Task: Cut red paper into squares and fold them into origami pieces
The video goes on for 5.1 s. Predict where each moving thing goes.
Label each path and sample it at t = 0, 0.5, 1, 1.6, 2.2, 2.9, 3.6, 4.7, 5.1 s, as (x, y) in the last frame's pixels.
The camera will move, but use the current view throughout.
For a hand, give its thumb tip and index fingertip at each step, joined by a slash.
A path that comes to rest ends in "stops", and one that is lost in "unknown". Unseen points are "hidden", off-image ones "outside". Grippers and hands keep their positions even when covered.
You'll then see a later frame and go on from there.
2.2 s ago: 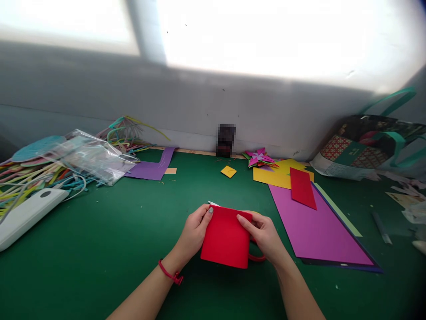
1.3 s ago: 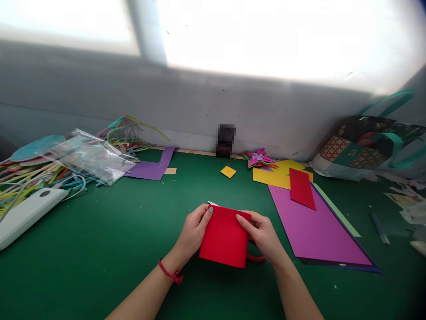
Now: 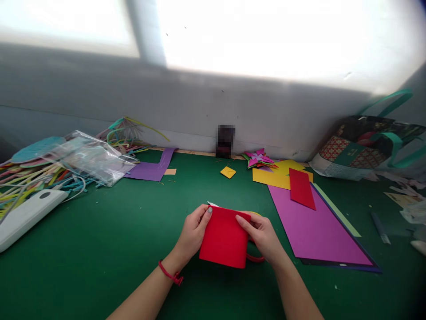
folded red paper sheet: (224, 238) (225, 243) (224, 242) (221, 238) (219, 232) (218, 227) (212, 218) (225, 208) (224, 238)
left hand: (211, 210)/(217, 218) (214, 212)/(219, 219) (213, 210)/(218, 215) (210, 208)/(216, 211) (206, 206)/(210, 210) (204, 204)/(208, 208) (198, 199)/(203, 201) (197, 200)/(206, 200) (209, 206)/(213, 195)
right hand: (241, 216)/(230, 212) (241, 216)/(230, 215) (249, 212)/(231, 218) (245, 214)/(233, 228) (241, 214)/(234, 229) (235, 217)/(225, 226) (230, 219)/(226, 231) (247, 208)/(240, 204) (243, 211)/(235, 213)

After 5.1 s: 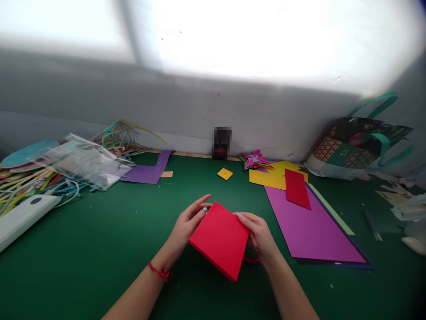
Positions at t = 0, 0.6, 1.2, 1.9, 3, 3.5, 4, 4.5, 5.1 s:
folded red paper sheet: (221, 240) (228, 244) (230, 237) (192, 195) (183, 188) (234, 200) (217, 165) (202, 160) (222, 173)
scissors with red and yellow handles: (250, 260) (250, 260) (250, 260) (233, 226) (241, 216) (274, 206) (255, 212) (227, 227) (232, 224)
left hand: (205, 208)/(210, 196) (211, 217)/(210, 221) (213, 218)/(213, 231) (200, 207)/(203, 213) (198, 196)/(203, 200) (226, 209)/(231, 214) (210, 174)/(217, 178) (194, 172)/(200, 182) (212, 184)/(216, 204)
right hand: (239, 212)/(231, 214) (247, 206)/(238, 219) (236, 214)/(238, 225) (248, 235)/(240, 223) (237, 216)/(241, 217) (254, 206)/(261, 206) (247, 208)/(242, 222) (223, 222)/(220, 242) (224, 219)/(222, 239)

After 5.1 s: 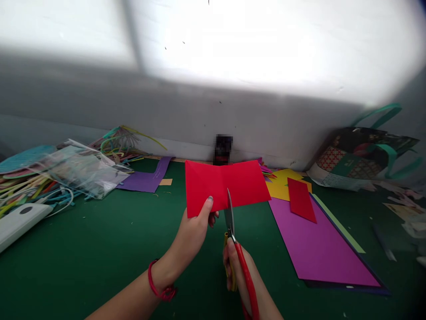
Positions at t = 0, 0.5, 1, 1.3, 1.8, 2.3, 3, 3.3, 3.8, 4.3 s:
folded red paper sheet: (224, 186) (223, 186) (223, 186) (224, 187) (224, 187) (224, 187) (224, 185) (224, 185) (222, 184) (231, 194)
left hand: (213, 197)/(217, 220) (213, 197)/(217, 220) (213, 198)/(216, 222) (213, 198)/(216, 222) (214, 198)/(216, 223) (213, 197)/(217, 220) (214, 199)/(217, 219) (214, 197)/(216, 220) (213, 196)/(215, 218) (221, 206)/(225, 236)
right hand: (226, 235)/(222, 256) (226, 235)/(222, 256) (226, 235)/(222, 257) (226, 235)/(223, 257) (226, 235)/(224, 259) (226, 236)/(228, 262) (224, 238)/(230, 263) (224, 237)/(231, 264) (225, 238)/(232, 262) (234, 234)/(231, 255)

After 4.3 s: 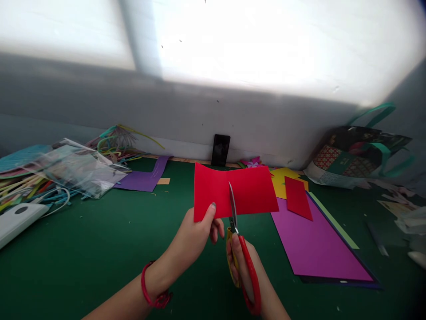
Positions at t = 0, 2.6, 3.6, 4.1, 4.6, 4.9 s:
folded red paper sheet: (228, 192) (231, 202) (231, 204) stops
left hand: (218, 204)/(222, 233) (227, 213)/(229, 247) stops

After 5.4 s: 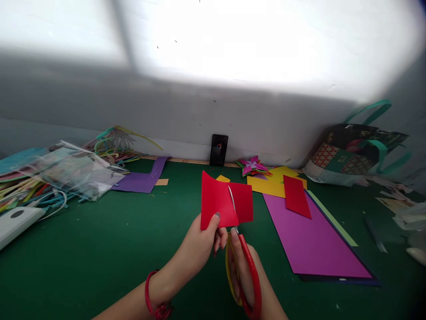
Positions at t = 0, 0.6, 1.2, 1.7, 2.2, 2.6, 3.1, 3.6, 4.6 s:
folded red paper sheet: (222, 203) (224, 205) (222, 206) (212, 199) (181, 208) (185, 216) (187, 217) (212, 224) (226, 228)
scissors with red and yellow handles: (239, 237) (240, 237) (240, 238) (238, 234) (235, 238) (245, 232) (284, 228) (285, 233) (285, 233)
left hand: (223, 213)/(223, 243) (225, 215)/(225, 245) (225, 216)/(225, 242) (218, 210)/(219, 241) (191, 214)/(196, 220) (193, 221)/(194, 222) (195, 219)/(200, 230) (215, 232)/(216, 235) (203, 233)/(214, 229)
right hand: (230, 228)/(225, 256) (232, 225)/(228, 251) (235, 230)/(225, 257) (233, 228)/(231, 253) (239, 225)/(229, 259) (235, 230)/(243, 246) (283, 234)/(292, 234) (252, 219)/(247, 223) (238, 226)/(236, 218)

